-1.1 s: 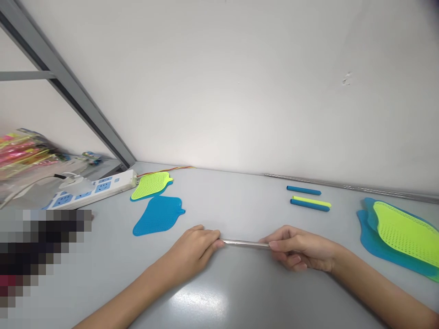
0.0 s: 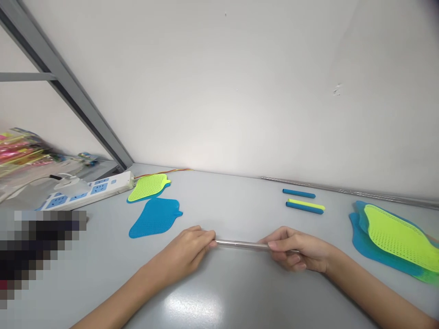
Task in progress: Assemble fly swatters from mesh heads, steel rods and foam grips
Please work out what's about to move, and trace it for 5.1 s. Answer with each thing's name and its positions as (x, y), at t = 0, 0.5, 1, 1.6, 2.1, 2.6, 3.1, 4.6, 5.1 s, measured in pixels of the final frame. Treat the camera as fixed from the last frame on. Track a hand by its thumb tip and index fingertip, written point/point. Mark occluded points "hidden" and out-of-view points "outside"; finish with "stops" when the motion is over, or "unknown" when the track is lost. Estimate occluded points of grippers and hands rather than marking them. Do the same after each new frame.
steel rod: (250, 245) (250, 251) (247, 257) (246, 252) (246, 249) (245, 245) (243, 242) stops
left hand: (217, 243)/(208, 256) (222, 249)/(212, 263) (224, 253)/(214, 266) (224, 248)/(215, 261) (223, 243)/(217, 255) (218, 235)/(213, 245) (213, 230)/(208, 240) (212, 233)/(201, 245) (213, 235)/(203, 248)
right hand: (271, 248)/(263, 255) (266, 256)/(266, 265) (259, 263)/(254, 271) (261, 257)/(251, 262) (261, 253)/(253, 259) (263, 251)/(249, 252) (263, 245)/(249, 253) stops

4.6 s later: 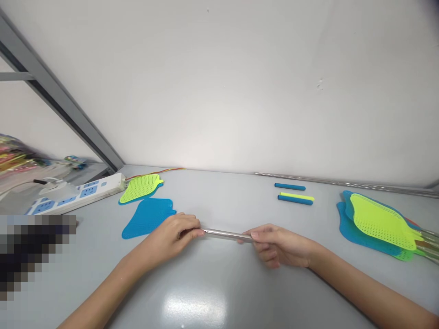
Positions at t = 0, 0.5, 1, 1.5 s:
left hand: (204, 230)/(194, 242) (206, 231)/(196, 245) (205, 230)/(196, 243) (206, 233)/(203, 240)

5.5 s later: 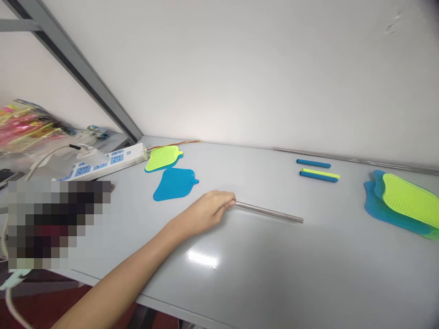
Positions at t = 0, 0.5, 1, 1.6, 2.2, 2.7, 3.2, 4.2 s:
steel rod: (265, 211) (263, 214) (264, 212) (255, 198) (263, 189) (262, 189) (262, 190) (265, 186)
blue mesh swatter head: (175, 184) (175, 184) (175, 184) (175, 184) (178, 182) (205, 184) (208, 186) (202, 173)
left hand: (231, 203)/(226, 215) (227, 207)/(228, 218) (232, 205)/(229, 218) (229, 191)/(230, 200) (186, 178)/(174, 169) (211, 186)/(209, 169) (204, 183)/(202, 164) (192, 159)/(194, 160)

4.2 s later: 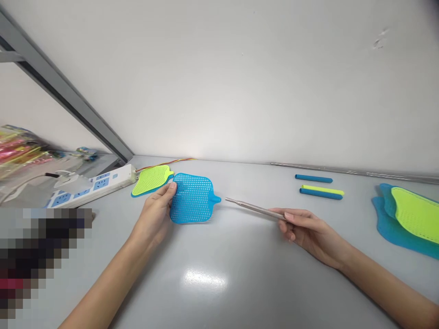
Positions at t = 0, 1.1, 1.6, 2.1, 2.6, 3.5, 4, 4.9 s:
steel rod: (263, 210) (260, 222) (262, 221) (266, 233) (277, 244) (280, 248) (275, 239) (255, 217)
blue mesh swatter head: (192, 198) (185, 210) (195, 212) (186, 216) (217, 228) (219, 228) (206, 217) (188, 209)
left hand: (180, 183)/(184, 183) (191, 207)/(193, 202) (203, 208)/(201, 201) (191, 215)/(191, 207) (227, 229)/(229, 223) (224, 227)/(226, 225) (208, 211)/(211, 209) (194, 196)/(193, 188)
right hand: (286, 215)/(271, 209) (281, 223)/(265, 224) (282, 223)/(265, 222) (284, 235)/(274, 245) (285, 244)/(282, 252) (284, 245)/(286, 266) (289, 242)/(294, 261) (302, 206)/(298, 214)

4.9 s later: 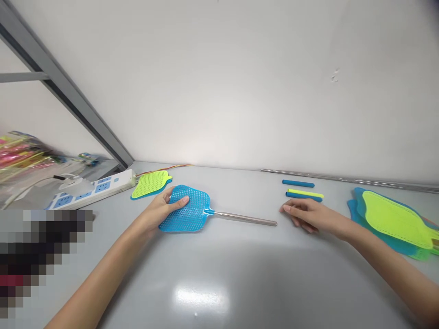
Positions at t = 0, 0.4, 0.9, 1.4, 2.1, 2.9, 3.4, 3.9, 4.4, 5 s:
blue mesh swatter head: (185, 209) (188, 219) (195, 223) (183, 230) (180, 228) stops
blue foam grip: (304, 196) (304, 196) (304, 196) (304, 196) (302, 195) (301, 200) (288, 211) (288, 210) (286, 205) (286, 206)
left hand: (191, 197)/(190, 191) (192, 204)/(188, 197) (219, 227)/(222, 224) (220, 223)/(218, 228) (219, 224)/(220, 228) (212, 220)/(215, 226) (215, 219)/(219, 223) stops
right hand: (286, 207)/(284, 215) (280, 222)/(277, 223) (277, 226)/(276, 227) (276, 219)/(278, 230) (299, 199)/(300, 201) (297, 198)/(297, 198) (283, 213)/(282, 213) (277, 208)/(274, 212) (283, 204)/(281, 206) (283, 204)/(280, 207)

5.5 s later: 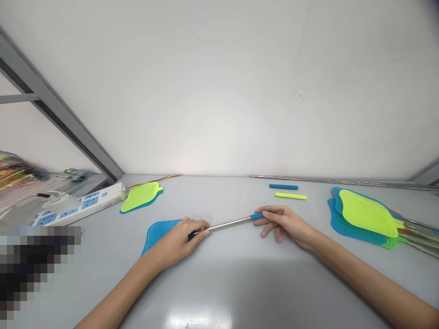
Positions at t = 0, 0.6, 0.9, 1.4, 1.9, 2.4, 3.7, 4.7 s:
steel rod: (232, 223) (232, 224) (230, 223) (231, 225) (229, 241) (231, 248) (229, 259) (232, 281)
blue mesh swatter head: (163, 240) (164, 241) (163, 241) (163, 240) (160, 245) (161, 255) (154, 271) (160, 282)
blue foam grip: (268, 214) (262, 217) (261, 213) (260, 218) (257, 240) (261, 246) (255, 256) (253, 279)
left hand: (209, 231)/(213, 234) (208, 232)/(212, 235) (207, 230)/(211, 234) (207, 233)/(210, 235) (214, 246)/(217, 248) (216, 251)/(213, 260) (224, 264)/(220, 275) (228, 287)/(230, 294)
right hand: (263, 212)/(256, 213) (263, 210)/(254, 209) (284, 188)/(277, 189) (266, 210)/(262, 219) (262, 244)/(262, 252) (257, 249)/(258, 259) (248, 257)/(248, 267) (244, 270)/(247, 292)

